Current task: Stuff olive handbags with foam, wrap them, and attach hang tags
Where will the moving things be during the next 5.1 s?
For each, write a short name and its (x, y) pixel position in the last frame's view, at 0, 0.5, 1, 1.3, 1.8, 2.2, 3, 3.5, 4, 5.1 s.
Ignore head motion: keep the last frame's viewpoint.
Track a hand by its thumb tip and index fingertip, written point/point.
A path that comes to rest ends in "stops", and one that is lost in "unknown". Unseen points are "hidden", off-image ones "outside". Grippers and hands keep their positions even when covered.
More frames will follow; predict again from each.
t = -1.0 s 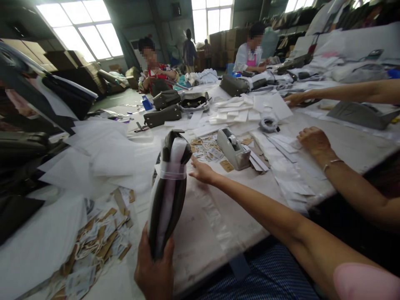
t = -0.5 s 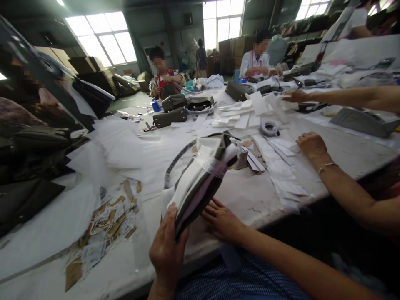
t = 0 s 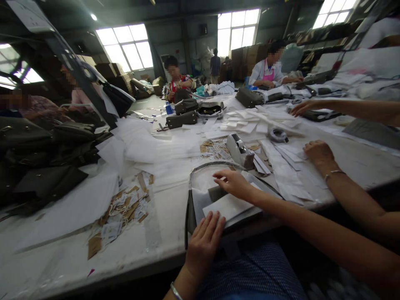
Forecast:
olive handbag wrapped in white foam: (224, 208) (219, 208) (223, 204) (224, 204) (231, 203) (231, 203) (230, 203) (227, 203) (231, 204) (237, 204)
thin white foam strip: hidden (202, 183) (203, 179) (199, 180) (219, 219) (226, 221) (226, 223) (226, 221) (222, 219) (226, 227)
left hand: (215, 232)/(224, 221) (216, 231)/(224, 219) (220, 229)/(228, 216) (220, 228)/(228, 216) (223, 229)/(225, 217) (221, 230)/(224, 218) (219, 230)/(225, 217) (218, 230)/(225, 217) (221, 231)/(225, 218) (221, 230)/(228, 217)
right hand: (215, 180)/(212, 178) (198, 172)/(200, 172) (198, 167)/(198, 162) (205, 183)/(198, 173) (223, 211)/(209, 196) (235, 228)/(224, 229) (228, 208)/(219, 201) (207, 196)/(206, 198) (230, 233)/(215, 203) (240, 248)/(230, 249)

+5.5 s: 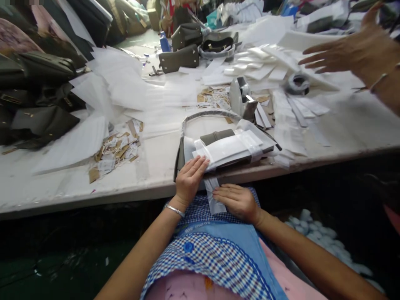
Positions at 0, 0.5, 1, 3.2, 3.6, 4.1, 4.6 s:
olive handbag wrapped in white foam: (224, 150) (219, 149) (216, 145) hidden (217, 149) (208, 148) (206, 149)
thin white foam strip: (211, 185) (207, 161) (204, 155) hidden (205, 158) stops
left hand: (203, 171)/(210, 161) (203, 171)/(208, 161) (200, 169)/(202, 161) unknown
right hand: (224, 200)/(212, 200) (223, 169)/(209, 172) (206, 156)/(208, 157) (260, 111)/(261, 116) (277, 115)/(271, 119) (214, 162)/(222, 160) (209, 160)/(209, 156)

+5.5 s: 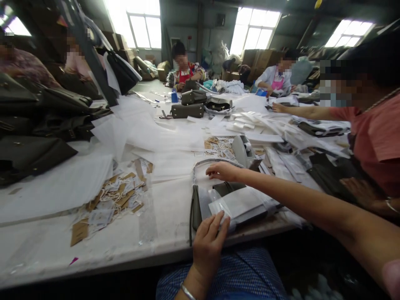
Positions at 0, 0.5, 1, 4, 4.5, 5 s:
olive handbag wrapped in white foam: (231, 205) (231, 206) (234, 209) (228, 146) (239, 193) (253, 213)
coiled strap in plastic wrap: hidden hidden hidden (230, 114) (215, 178) (208, 178)
left hand: (221, 229)/(229, 218) (220, 232)/(231, 222) (219, 241)/(232, 227) (200, 128)/(203, 137) (227, 139)/(224, 147) (245, 153)/(238, 166)
right hand: (208, 187)/(206, 181) (209, 203)/(209, 194) (239, 179)/(235, 173) (236, 104)/(234, 103) (246, 184)/(236, 180) (235, 193)/(225, 187)

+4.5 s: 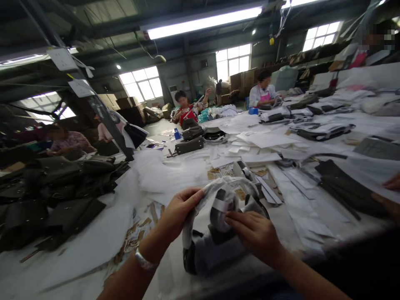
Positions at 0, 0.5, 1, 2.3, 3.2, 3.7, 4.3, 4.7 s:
olive handbag wrapped in white foam: (222, 238) (231, 257) (236, 238) (233, 230) (230, 248) (230, 247) (236, 241) (229, 242)
coiled strap in plastic wrap: (223, 209) (219, 222) (211, 196) (216, 208) (223, 210) (232, 205) (243, 209) (237, 209)
white and brown paper strip: hidden hidden hidden (275, 187) (243, 242) (246, 234) (223, 205) (235, 221)
left hand: (205, 191)/(208, 195) (216, 205)/(218, 212) (203, 178)/(202, 182) (207, 191)/(206, 190) (218, 204)/(216, 195) (223, 208)/(221, 198) (226, 212)/(203, 187) (229, 213)/(225, 206)
right hand: (236, 222)/(226, 221) (223, 236)/(214, 231) (286, 213)/(280, 207) (283, 194)/(277, 192) (238, 233)/(233, 236) (241, 216)/(227, 218) (241, 214)/(227, 211) (253, 217)/(235, 211)

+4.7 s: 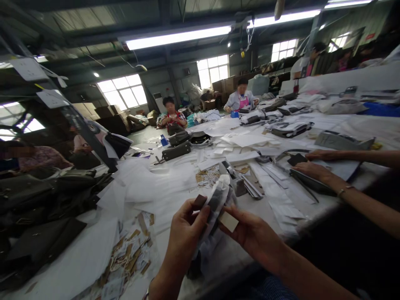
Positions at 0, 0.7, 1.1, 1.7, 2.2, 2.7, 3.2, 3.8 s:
olive handbag wrapped in white foam: (211, 233) (220, 225) (221, 230) (223, 223) (217, 218) (212, 210) (209, 202) (209, 214)
coiled strap in plastic wrap: (216, 203) (220, 200) (223, 198) (226, 199) (198, 201) (196, 198) (194, 195) (204, 195)
white and brown paper strip: (216, 213) (205, 219) (214, 215) (218, 208) (193, 201) (194, 198) (194, 195) (203, 196)
left hand: (209, 206)/(207, 202) (212, 212)/(216, 207) (209, 217)/(211, 200) (218, 222)/(213, 202) (198, 199)/(189, 194) unknown
right hand: (229, 206)/(215, 205) (216, 211)/(211, 207) (213, 213)/(212, 208) (223, 212)/(216, 212) (251, 178)/(244, 183) (234, 167)/(235, 173) (240, 187)/(242, 191) (211, 200)/(213, 207)

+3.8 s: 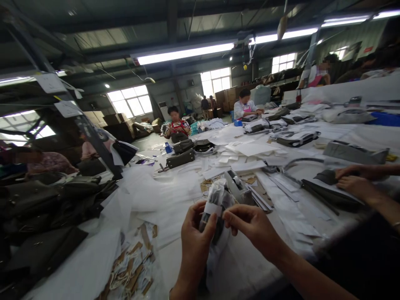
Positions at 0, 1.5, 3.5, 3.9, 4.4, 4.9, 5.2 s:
olive handbag wrapped in white foam: (219, 229) (219, 229) (238, 247) stops
coiled strap in plastic wrap: (213, 208) (220, 215) hidden hidden hidden hidden hidden
white and brown paper strip: (212, 209) (220, 217) hidden hidden hidden hidden hidden
hang tag with string: hidden hidden (136, 219) (206, 184) (251, 207) (276, 204) (285, 273)
left hand: (215, 213)/(207, 204) (225, 227)/(218, 212) (135, 190)/(135, 192) (197, 170)/(196, 172) (236, 175)/(232, 177) (250, 197)/(245, 191) (243, 247)/(242, 249)
right hand: (223, 215)/(224, 222) (221, 217)/(212, 211) unknown

